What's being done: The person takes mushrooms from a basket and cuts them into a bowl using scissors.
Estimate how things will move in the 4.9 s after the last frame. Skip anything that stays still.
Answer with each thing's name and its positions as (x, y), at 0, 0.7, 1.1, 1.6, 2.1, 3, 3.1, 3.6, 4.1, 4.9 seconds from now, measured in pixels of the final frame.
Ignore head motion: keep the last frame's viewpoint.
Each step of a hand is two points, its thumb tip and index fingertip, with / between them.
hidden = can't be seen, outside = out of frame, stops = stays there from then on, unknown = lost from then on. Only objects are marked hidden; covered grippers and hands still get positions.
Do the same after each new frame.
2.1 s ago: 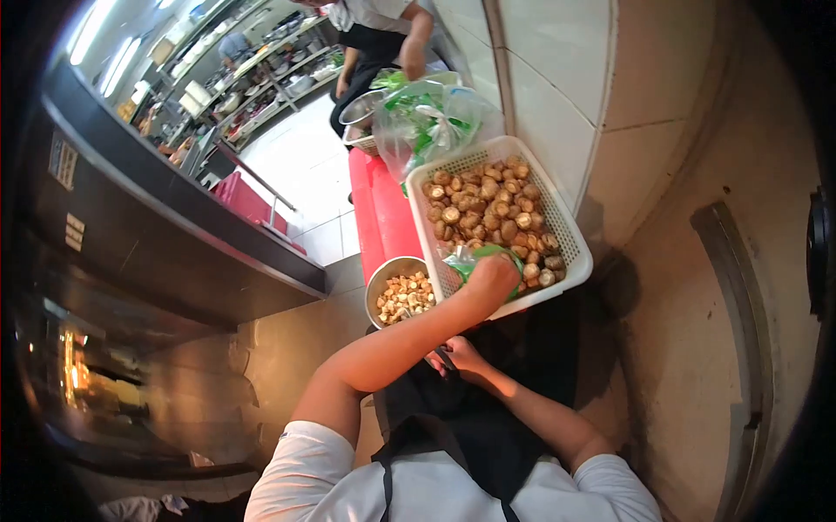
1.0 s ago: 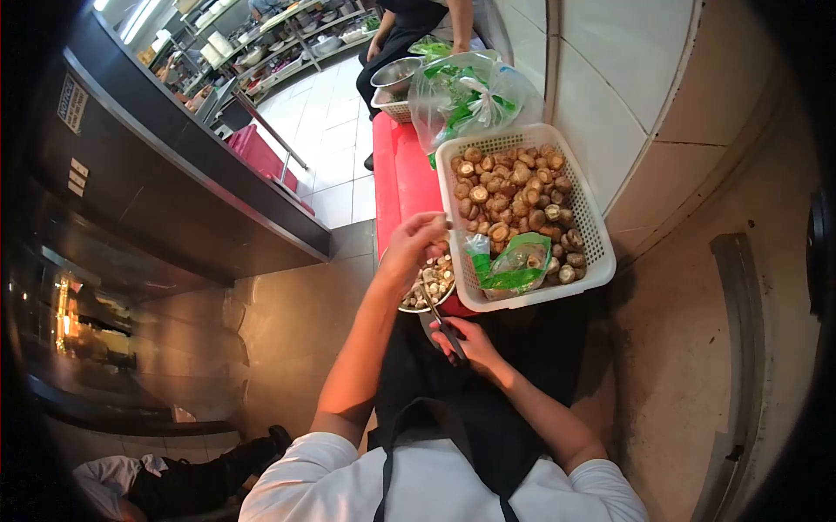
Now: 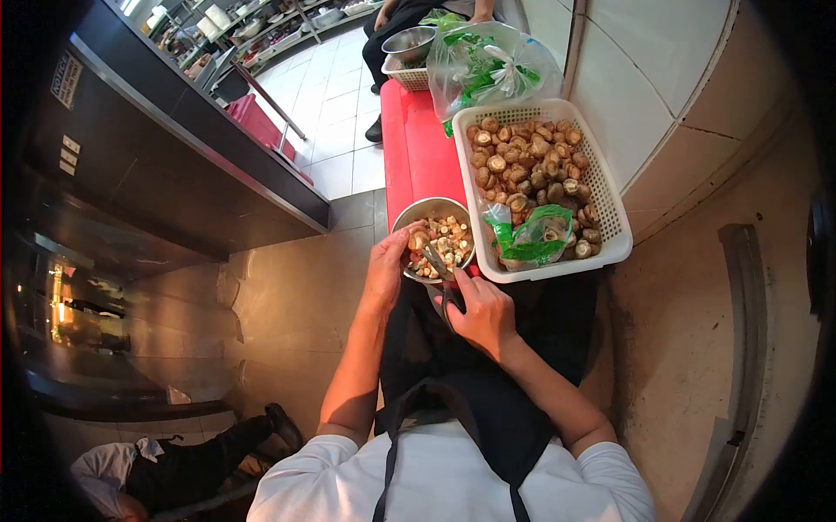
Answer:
black-handled scissors: (444, 279) (445, 283) (458, 303) (479, 305) stops
brown shiitake mushroom: (418, 240) (418, 240) (478, 153) hidden hidden hidden hidden hidden hidden hidden
left hand: (404, 228)/(423, 224) (406, 230)/(418, 232) (446, 139)/(456, 138) (472, 189)/(470, 184) (441, 181)/(436, 176) (548, 240)/(547, 236) (545, 240)/(545, 237) (549, 244)/(551, 237) (548, 246)/(548, 242) (551, 242)/(550, 230)
right hand: (444, 300)/(459, 270) (436, 295)/(447, 280) (450, 320)/(452, 305) (468, 319)/(471, 303) (466, 322)/(470, 304) (470, 326)/(476, 303) stops

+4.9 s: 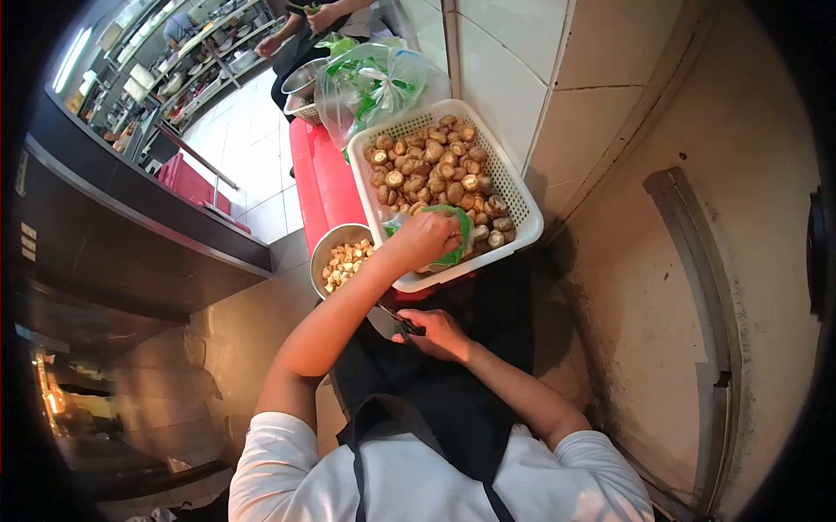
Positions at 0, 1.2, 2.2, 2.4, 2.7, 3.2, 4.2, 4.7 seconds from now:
black-handled scissors: (402, 322) (354, 306) (386, 328) (399, 334) (401, 322) (400, 327) stops
brown shiitake mushroom: hidden (332, 283) (364, 175) hidden hidden hidden hidden hidden
left hand: (453, 242)/(450, 230) (319, 280)/(329, 271) (344, 172)/(346, 165) (350, 186)/(336, 170) (316, 268)/(313, 257) (331, 235)/(331, 224) (428, 233)/(420, 229) (382, 208)/(390, 203)
right hand: (398, 340)/(399, 317) (361, 327)/(365, 297) (376, 342)/(376, 331) (390, 347)/(393, 330) (398, 342)/(397, 327) (399, 347)/(402, 322) (402, 352)/(401, 329) (401, 349)/(402, 321)

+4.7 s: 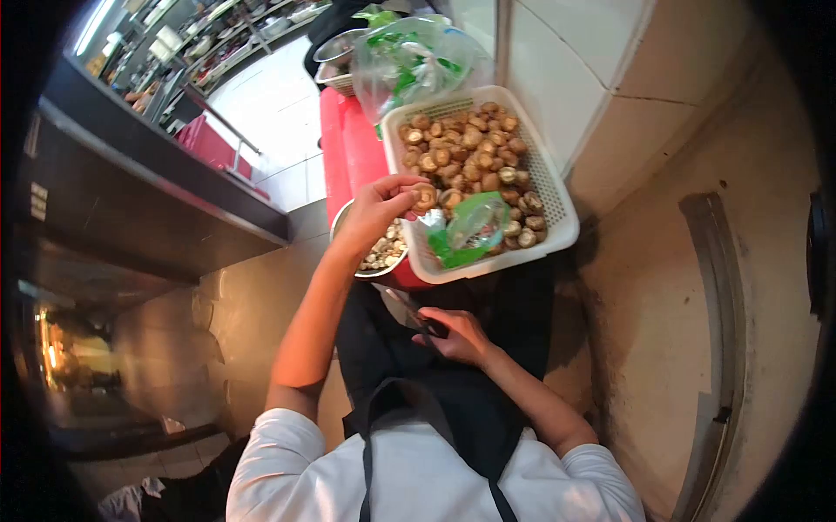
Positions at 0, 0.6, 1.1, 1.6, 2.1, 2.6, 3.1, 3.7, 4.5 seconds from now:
black-handled scissors: (421, 321) (376, 287) (370, 283) (376, 287) (376, 282) (387, 275) (390, 298) (402, 310) (396, 296)
brown shiitake mushroom: (423, 197) (350, 247) (353, 250) (351, 250) (346, 244) (340, 243) hidden hidden hidden
left hand: (417, 194)/(425, 189) (338, 247)/(346, 236) (345, 248)/(352, 244) (348, 245)/(353, 242) (349, 241)/(349, 230) (339, 240)/(338, 233) (445, 176)/(446, 169) (462, 242)/(459, 242) (372, 203)/(376, 198)
right hand: (418, 341)/(422, 312) (379, 310)/(387, 281) (372, 303)/(383, 283) (368, 294)/(376, 293) (366, 288)/(368, 295) (390, 267)/(373, 283) (386, 289)/(377, 301) (389, 296)/(388, 307) (385, 306)/(393, 291)

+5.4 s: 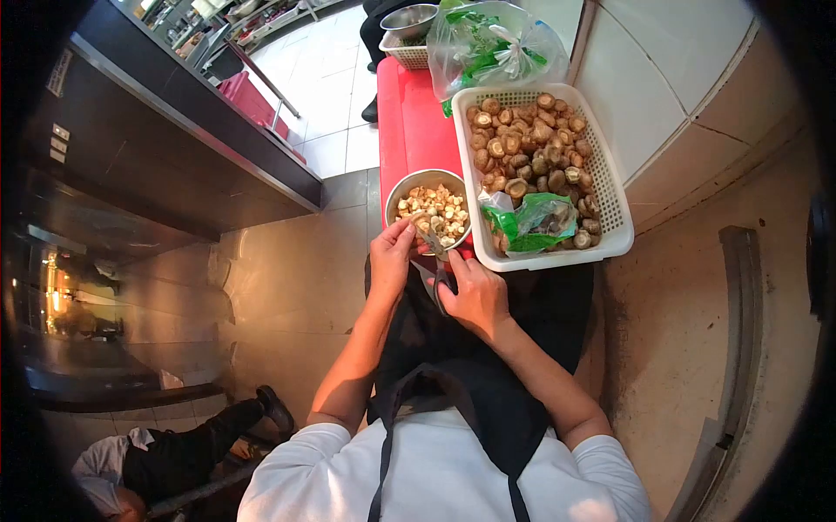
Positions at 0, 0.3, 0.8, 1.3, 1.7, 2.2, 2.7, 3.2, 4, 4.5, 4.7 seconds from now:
black-handled scissors: (439, 264) (437, 263) (436, 260) (449, 285) (451, 297) (455, 295) (456, 296) (450, 289) (441, 261) (440, 259) (448, 270)
brown shiitake mushroom: (421, 227) (417, 226) (418, 227) (479, 137) hidden hidden hidden hidden hidden hidden hidden
brown shiitake mushroom: hidden hidden hidden hidden hidden hidden hidden (470, 196) (423, 223) (422, 226) (407, 218)
left hand: (411, 226)/(417, 217) (404, 224)/(411, 216) (412, 227)/(419, 223) (464, 151)/(449, 137) (516, 233)/(526, 232) (521, 225)/(533, 214) (500, 226)/(507, 218) (461, 196)/(470, 178) (413, 223)/(420, 210) (414, 223)/(421, 213) (399, 214)/(402, 205)
right hand: (437, 283)/(453, 252) (436, 282)/(451, 251) (432, 280)/(448, 261) (439, 297)/(438, 290) (445, 312)/(449, 294) (452, 312)/(453, 293) (452, 312)/(455, 295) (449, 310)/(454, 290) (438, 285)/(455, 256) (436, 280)/(452, 260) (437, 279)/(441, 273)

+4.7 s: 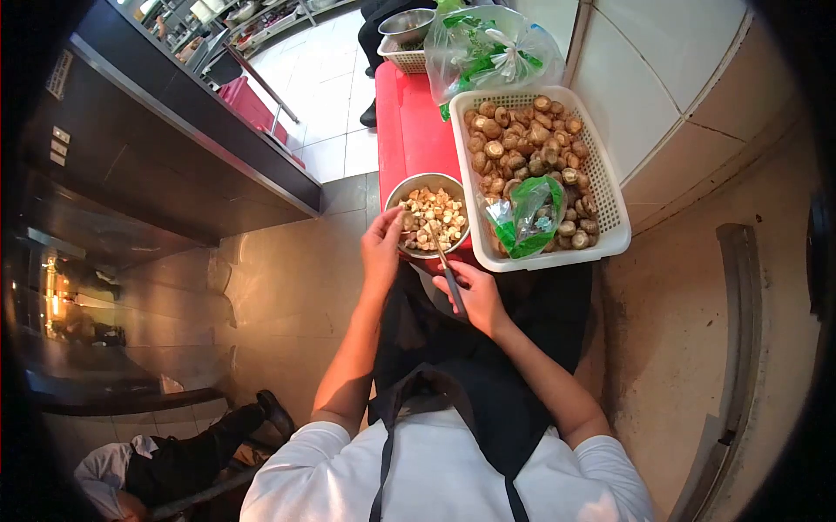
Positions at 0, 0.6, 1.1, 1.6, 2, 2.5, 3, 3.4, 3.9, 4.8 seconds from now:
black-handled scissors: (447, 271) (463, 296) (458, 294) (457, 295) (458, 294) (452, 289) (436, 269) stops
small green and clear plastic bag: (528, 215) (539, 218) (505, 212) (500, 185) (511, 199) (509, 214) stops
brown shiitake mushroom: hidden hidden hidden hidden (503, 199) (434, 192) (408, 222) (419, 228) stops
left hand: (398, 216)/(402, 207) (537, 222)/(547, 215) (512, 226)/(519, 207) (507, 205)/(521, 183) (511, 218)/(520, 205) (428, 192)/(434, 179) (400, 231)/(405, 206) (405, 228)/(411, 212) stops
right hand: (437, 280)/(440, 274) (453, 307)/(454, 289) (451, 311)/(456, 291) (453, 315)/(455, 292) (454, 314)/(457, 292) (450, 312)/(456, 288) (435, 297)/(449, 262) (435, 290)/(451, 259) (437, 284)/(450, 257) (437, 265)/(436, 281)

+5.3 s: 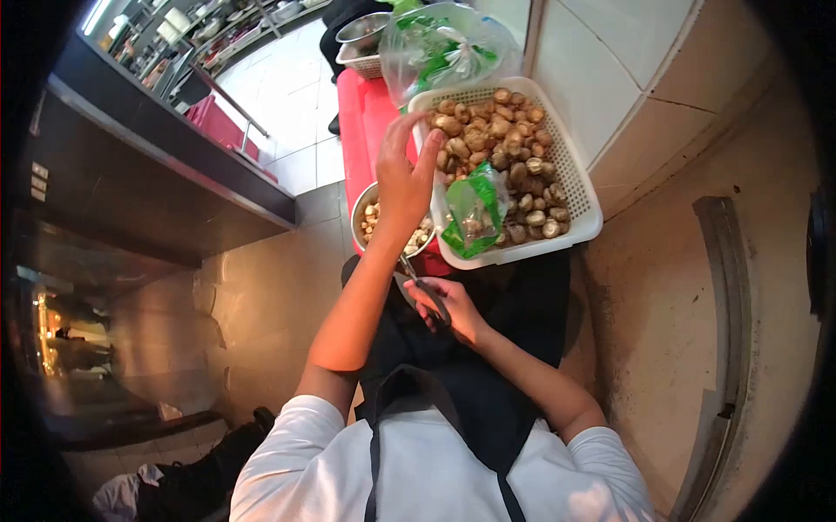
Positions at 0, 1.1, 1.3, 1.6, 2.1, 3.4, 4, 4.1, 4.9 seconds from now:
black-handled scissors: (418, 283) (428, 298) (429, 297) (429, 297) (430, 304) (439, 302) (398, 275) stops
brown shiitake mushroom: hidden hidden hidden hidden hidden (414, 228) (369, 238) (370, 241) (377, 246)
left hand: (433, 132)/(419, 114) (469, 224)/(471, 218) (484, 228)/(487, 207) (497, 234)/(496, 206) (488, 227)/(487, 223) (434, 220)/(419, 194) (351, 233)/(364, 226) (353, 237)/(368, 227) (364, 238)/(374, 237)
right hand: (414, 291)/(406, 289) (418, 306)/(415, 294) (420, 305)/(416, 293) (420, 305)/(417, 293) (420, 310)/(416, 298) (423, 305)/(423, 301) (404, 302)/(410, 271) (406, 301)/(412, 270) (408, 294)/(412, 267)

